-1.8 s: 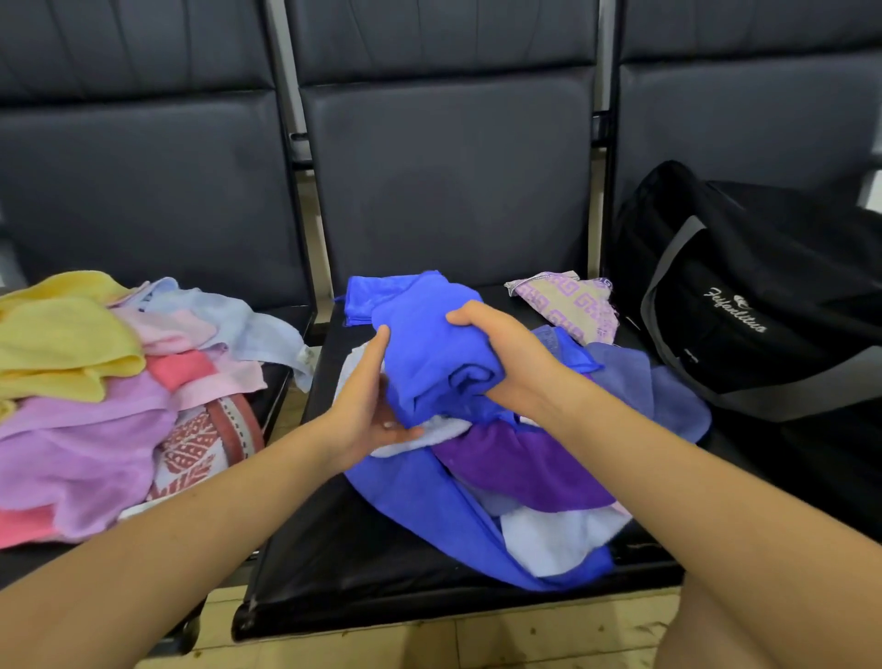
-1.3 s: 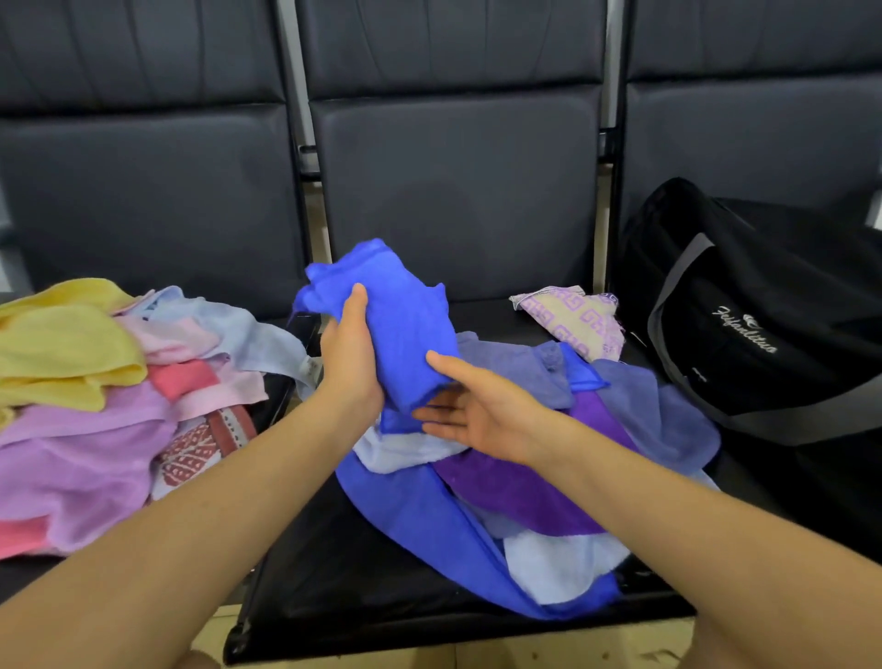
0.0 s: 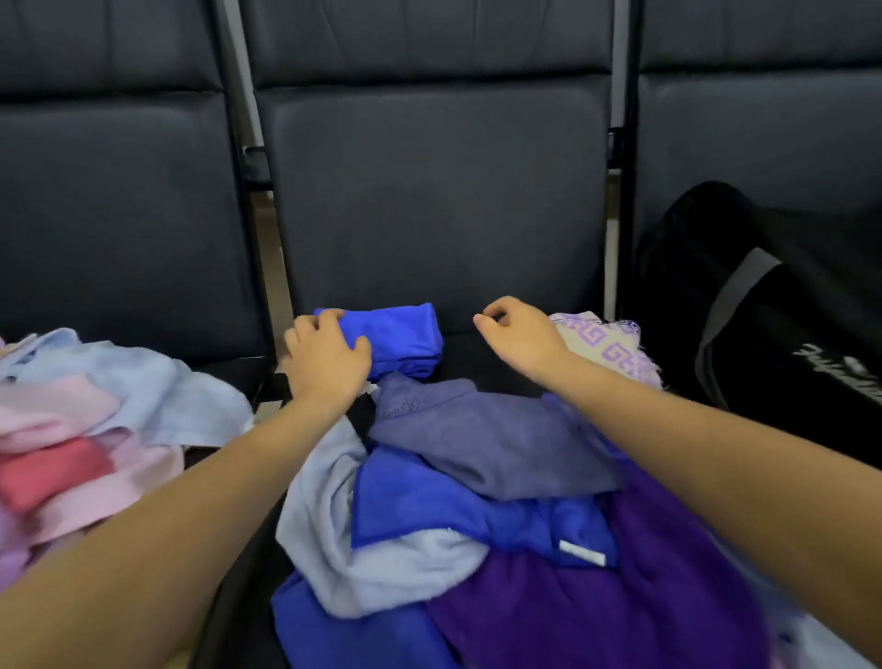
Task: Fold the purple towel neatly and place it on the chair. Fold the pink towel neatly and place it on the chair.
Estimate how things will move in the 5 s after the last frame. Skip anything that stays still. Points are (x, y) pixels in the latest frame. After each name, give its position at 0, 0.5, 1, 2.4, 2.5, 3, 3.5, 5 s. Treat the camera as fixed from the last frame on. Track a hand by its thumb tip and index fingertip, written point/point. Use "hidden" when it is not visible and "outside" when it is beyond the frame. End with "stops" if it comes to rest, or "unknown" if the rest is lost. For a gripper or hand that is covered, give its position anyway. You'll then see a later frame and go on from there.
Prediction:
pink and beige patterned towel: (606, 349) (586, 322) (493, 400) (496, 365) (528, 346) (456, 525) (454, 539) (427, 634)
left hand: (357, 337)/(337, 314) (493, 334)/(498, 323) (435, 347)/(446, 390) (256, 185)/(358, 216) (261, 119)/(368, 153) (320, 351)/(345, 364) (361, 420)/(355, 419) (324, 495)/(334, 520)
right hand: (479, 315)/(486, 318) (594, 298)/(606, 315) (520, 316)/(512, 311) (636, 175)/(590, 189) (672, 90)/(626, 129) (564, 353)/(589, 359) (545, 391)/(555, 366) (383, 625)/(377, 630)

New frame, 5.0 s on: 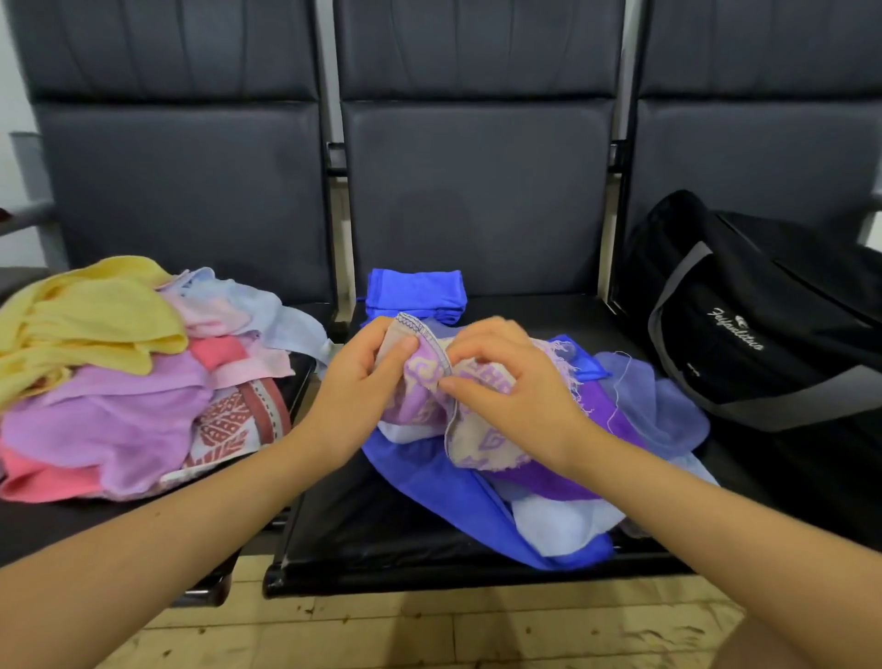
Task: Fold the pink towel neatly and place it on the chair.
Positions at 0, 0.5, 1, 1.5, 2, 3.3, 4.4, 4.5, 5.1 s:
pink and beige patterned towel: (455, 393) (464, 378) (471, 388) (482, 362) (486, 377) (478, 367) (477, 357) (483, 369) (485, 400)
left hand: (410, 337)/(411, 355) (402, 323)/(408, 349) (360, 330)/(378, 342) (394, 304)/(397, 328) (414, 341)/(415, 353) (397, 332)/(398, 337) (417, 367)/(421, 378) (423, 357)/(423, 374) (428, 373)/(427, 389)
right hand: (438, 379)/(439, 367) (430, 411)/(452, 422) (544, 409)/(520, 404) (545, 313)/(541, 314) (538, 348)/(553, 358) (549, 345)/(558, 359) (534, 370)/(536, 378) (539, 361)/(540, 370) (532, 370)/(542, 380)

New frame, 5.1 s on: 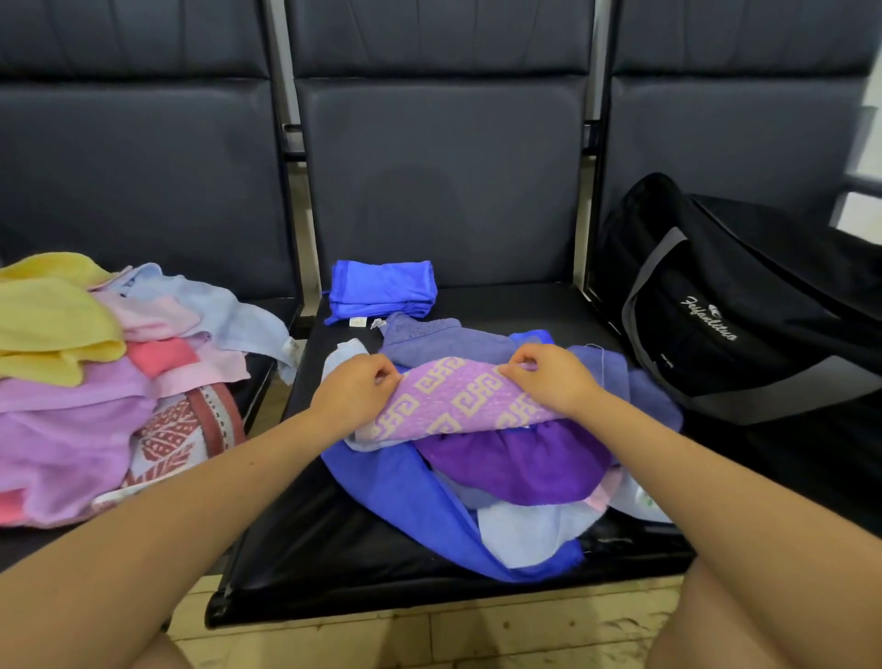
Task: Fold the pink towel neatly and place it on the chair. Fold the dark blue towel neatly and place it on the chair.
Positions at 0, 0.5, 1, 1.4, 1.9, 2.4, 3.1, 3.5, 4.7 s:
pink and beige patterned towel: (452, 399) (463, 403) (459, 388) (401, 439) (402, 396) (401, 238) (393, 271) stops
dark grey-blue towel: (441, 341) (441, 341) (441, 341) (441, 341) (441, 341) (441, 341) (441, 341) (441, 341) (493, 294)
left hand: (391, 372)/(391, 389) (390, 380)/(375, 402) (386, 398)/(392, 396) (347, 371)/(383, 396) (374, 380)/(384, 357) (382, 253)/(387, 241) (333, 261)/(338, 265) (405, 349)/(410, 355) (450, 261)/(439, 277)
right hand: (501, 366)/(512, 376) (520, 383)/(541, 386) (518, 340)/(526, 337) (409, 378)/(396, 401) (433, 382)/(455, 399) (431, 246)/(423, 234) (475, 262)/(474, 279) (531, 343)/(537, 363) (564, 221)/(538, 207)

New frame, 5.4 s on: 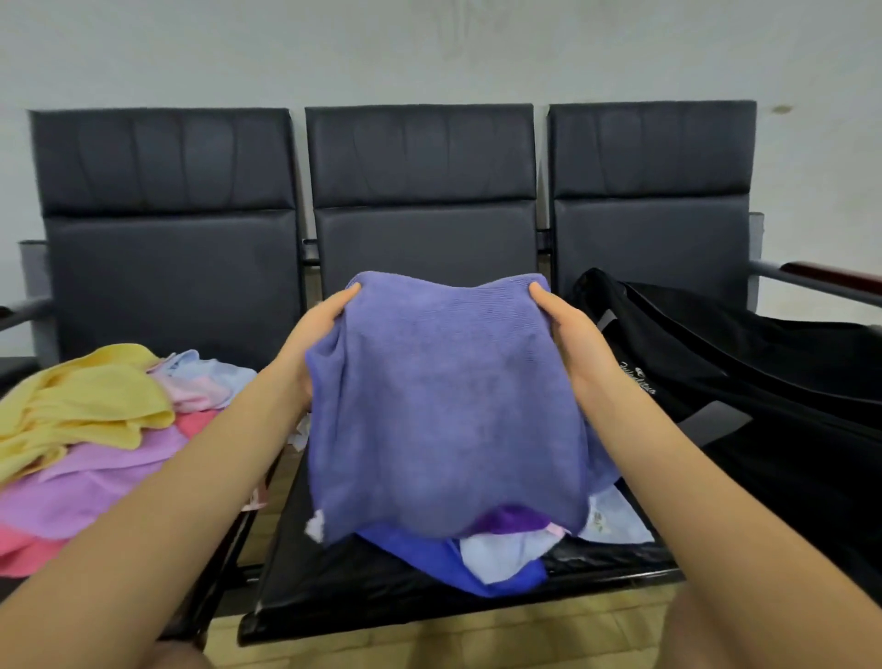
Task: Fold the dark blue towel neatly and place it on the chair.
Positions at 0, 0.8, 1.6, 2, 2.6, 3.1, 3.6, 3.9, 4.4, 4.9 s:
dark grey-blue towel: (448, 407) (452, 473) (449, 467) (450, 456) (445, 447) (450, 450) (449, 469) (448, 447) (447, 460) (444, 454)
left hand: (364, 295)/(374, 306) (378, 377)/(381, 368) (432, 528)/(430, 524) (438, 511)/(424, 512) (365, 423)/(355, 445) (360, 432)/(374, 438) (367, 431)/(355, 456) (372, 401)/(359, 421) (365, 424)/(363, 430) (368, 428)/(361, 435)
right hand: (527, 290)/(504, 304) (524, 386)/(532, 400) (478, 569)/(471, 534) (478, 501)/(474, 503) (538, 463)/(527, 457) (535, 422)/(540, 439) (517, 423)/(536, 446) (520, 391)/(525, 410) (516, 427)/(524, 420) (510, 441)/(526, 447)

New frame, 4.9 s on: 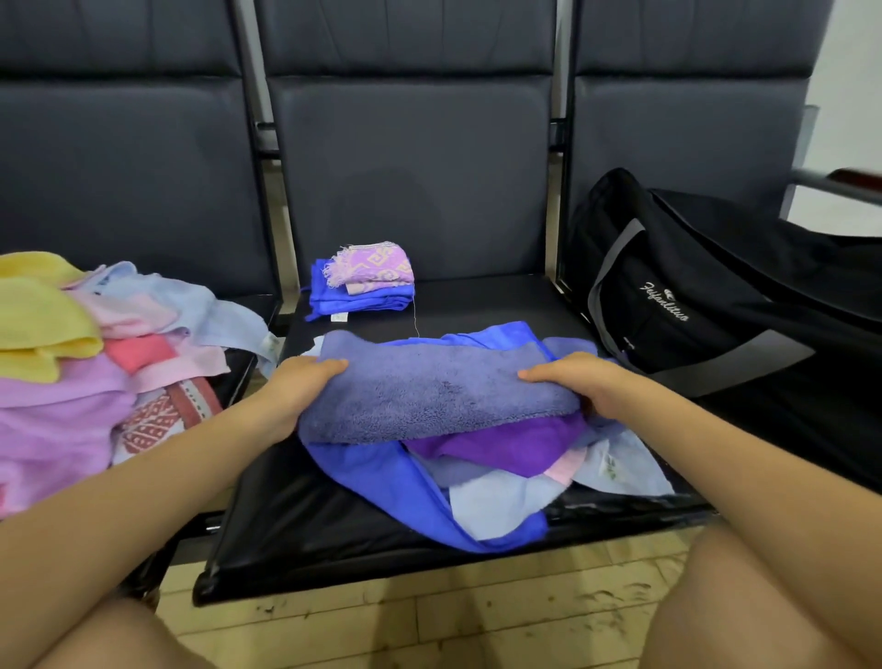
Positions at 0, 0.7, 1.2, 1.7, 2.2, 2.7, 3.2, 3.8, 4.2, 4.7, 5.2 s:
dark grey-blue towel: (434, 388) (447, 400) (442, 393) (411, 402) (429, 388) (428, 363) (379, 383) (375, 387) (376, 388) (377, 390) (407, 347)
left hand: (345, 357)/(338, 364) (347, 372)/(345, 359) (405, 408)/(407, 385) (385, 361)/(379, 392) (411, 349)/(403, 363) (398, 352)/(413, 363) (360, 358)/(369, 366) (363, 377)/(383, 376) (351, 377)/(350, 398) (357, 375)/(362, 360) (388, 305)/(409, 312)
right hand: (512, 374)/(528, 379) (529, 378)/(560, 382) (532, 337)/(531, 335) (453, 366)/(443, 369) (445, 390)/(475, 396) (465, 310)/(447, 335) (402, 383)/(406, 377) (400, 366)/(402, 388) (371, 387)/(395, 392) (388, 399)/(384, 395) (425, 360)/(406, 340)

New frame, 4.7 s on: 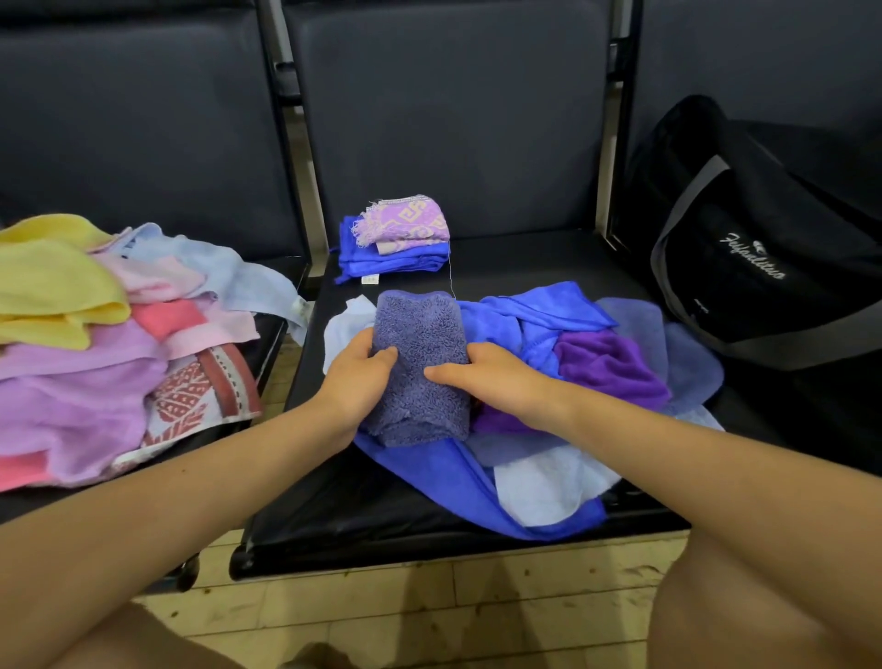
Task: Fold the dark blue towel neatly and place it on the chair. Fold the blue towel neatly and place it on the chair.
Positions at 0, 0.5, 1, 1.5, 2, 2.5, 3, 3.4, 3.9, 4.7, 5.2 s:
dark grey-blue towel: (418, 367) (464, 316) (439, 211) (393, 156) (392, 191) (412, 174) (412, 174) (412, 174) (412, 174) (412, 174) hidden
bright blue towel with white tag: (521, 320) (521, 320) (521, 320) (521, 320) (521, 320) (521, 320) (475, 321) (505, 266) (498, 354) (475, 327) (465, 182)
left hand: (390, 342)/(395, 326) (424, 264)/(448, 272) (398, 225)/(410, 225) (345, 181)/(327, 143) (354, 211)/(353, 204) (444, 265)/(445, 279) (405, 268)/(412, 275) (361, 190)/(360, 215) (409, 308)/(406, 307) (389, 302)/(395, 315) (293, 32)/(343, 70)
right hand: (424, 369)/(420, 365) (467, 327)/(445, 304) (474, 292)/(465, 293) (439, 180)/(444, 177) (440, 196)/(451, 188) (523, 295)/(525, 305) (541, 289)/(562, 305) (645, 200)/(608, 216) (575, 305)/(572, 324) (479, 285)/(498, 280) (601, 59)/(670, 94)

